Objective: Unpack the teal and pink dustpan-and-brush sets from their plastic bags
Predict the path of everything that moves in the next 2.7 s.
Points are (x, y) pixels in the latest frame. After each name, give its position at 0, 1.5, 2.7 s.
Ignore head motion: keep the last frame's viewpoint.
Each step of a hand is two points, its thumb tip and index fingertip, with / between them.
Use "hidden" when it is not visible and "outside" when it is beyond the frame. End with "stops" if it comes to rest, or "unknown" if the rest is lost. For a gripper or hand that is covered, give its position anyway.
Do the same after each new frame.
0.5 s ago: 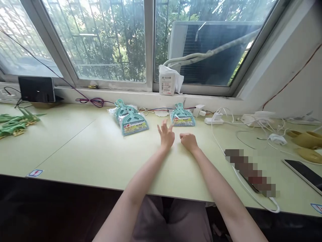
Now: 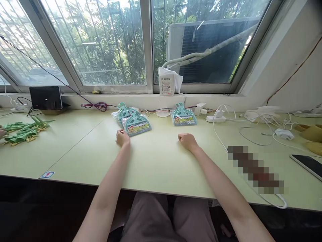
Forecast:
teal dustpan: (136, 123) (162, 130) (160, 131)
teal hand brush: (136, 122) (163, 128) (160, 129)
colorful paper label card: (138, 128) (159, 138) (159, 138)
clear plastic bag: (136, 124) (162, 132) (160, 132)
left hand: (123, 131)/(123, 131) (153, 135)/(154, 129) (155, 135)/(156, 128)
right hand: (183, 139)/(180, 142) (159, 146)/(156, 137) (161, 141)/(158, 139)

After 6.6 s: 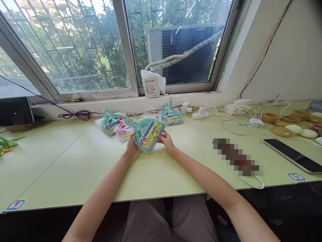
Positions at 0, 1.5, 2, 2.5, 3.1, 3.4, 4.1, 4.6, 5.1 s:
teal dustpan: (147, 132) (148, 130) (143, 130) (136, 128) (150, 137) (150, 136) (151, 140) (132, 127) (142, 132)
teal hand brush: (145, 130) (146, 129) (143, 129) (137, 128) (154, 134) (153, 134) (155, 137) (153, 143) (169, 129)
colorful paper label card: (152, 136) (157, 134) (158, 136) (182, 134) (188, 133) stops
clear plastic bag: (147, 133) (105, 144) stops
right hand: (156, 134)/(158, 131) (156, 130)/(160, 129) (156, 134)/(158, 133) (190, 128)/(188, 125) (152, 136)/(158, 127) (152, 136)/(156, 133) (154, 135)/(157, 135) (151, 139)/(154, 138) (170, 122)/(173, 125)

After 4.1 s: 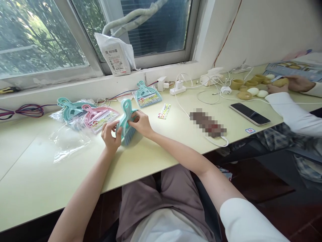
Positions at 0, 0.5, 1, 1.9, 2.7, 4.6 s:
teal dustpan: (124, 126) (98, 116) (115, 120) (126, 123) (130, 126) (122, 122)
teal hand brush: (129, 123) (126, 130) (142, 111) (127, 122) (130, 124) (122, 120)
colorful paper label card: (165, 111) (165, 111) (165, 111) (165, 111) (165, 111) (144, 112)
left hand: (121, 128)/(118, 123) (83, 124)/(87, 123) (96, 121)/(98, 122) (123, 125)/(121, 116) (123, 123)/(124, 117) (118, 122)/(118, 121)
right hand: (128, 121)/(131, 120) (123, 126)/(126, 124) (142, 102)/(146, 106) (131, 117)/(130, 119) (130, 116)/(130, 113) (144, 106)/(143, 103)

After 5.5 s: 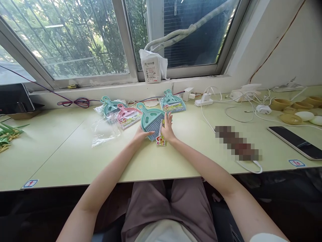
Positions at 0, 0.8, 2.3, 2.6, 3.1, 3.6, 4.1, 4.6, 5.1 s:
colorful paper label card: (162, 133) (158, 126) (156, 123) (156, 123) (157, 124) (158, 125) (156, 125) (159, 123) (159, 123)
left hand: (155, 132)/(150, 120) (152, 127)/(146, 119) (149, 126)/(145, 120) (150, 126)/(146, 119) (151, 127)/(147, 118) (151, 128)/(148, 120) (151, 128)/(149, 123) (109, 125)/(102, 118) (114, 124)/(113, 118)
right hand: (161, 123)/(166, 111) (162, 116)/(164, 119) (164, 119)/(169, 113) (156, 120)/(158, 119) (158, 122)/(159, 122) (159, 122)/(160, 122) (159, 125)/(159, 123) (161, 124)/(162, 122) (161, 124)/(161, 122)

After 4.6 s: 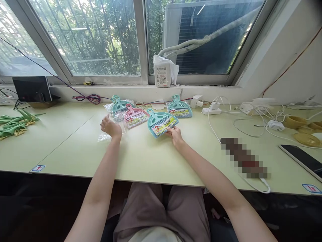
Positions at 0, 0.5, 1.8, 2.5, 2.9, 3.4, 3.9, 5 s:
teal dustpan: (162, 122) (160, 123) (156, 127) (156, 128) (159, 127) (155, 129) (155, 123) (161, 118)
teal hand brush: (160, 121) (159, 121) (154, 125) (154, 127) (157, 126) (154, 127) (153, 121) (160, 117)
colorful paper label card: (165, 126) (164, 126) (162, 129) (162, 130) (164, 129) (159, 132) (162, 127) (165, 129)
clear plastic bag: (110, 130) (115, 125) (126, 119) (126, 120) (131, 118) (140, 122) (139, 119) (159, 116)
left hand: (117, 122)/(111, 115) (121, 122)/(121, 116) (134, 124)/(135, 124) (134, 123)/(134, 119) (136, 122)/(137, 122) (149, 127)/(150, 127) (136, 115)/(140, 114) (158, 132)/(159, 128)
right hand: (167, 127)/(167, 125) (166, 127)/(167, 125) (164, 128)/(163, 126) (165, 129)/(164, 127) (166, 129)/(166, 127) (160, 130)/(161, 128) (162, 127)/(163, 125) (169, 123)/(169, 124)

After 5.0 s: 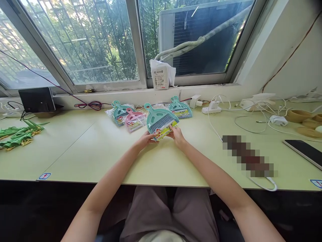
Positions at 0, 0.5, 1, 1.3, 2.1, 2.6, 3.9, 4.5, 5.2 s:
colorful paper label card: (166, 131) (168, 131) (165, 127) (165, 126) (169, 123) (166, 128) (159, 129) (160, 129) (162, 128)
clear plastic bag: (159, 118) (162, 121) (159, 121) (160, 122) (166, 121) (163, 125) (158, 126) (158, 125) (160, 124)
right hand: (169, 125)/(169, 126) (171, 124)/(171, 127) (164, 129)/(166, 126) (166, 128)/(167, 127) (168, 126)/(172, 125) (166, 130)/(169, 128) (172, 123)/(173, 125) stops

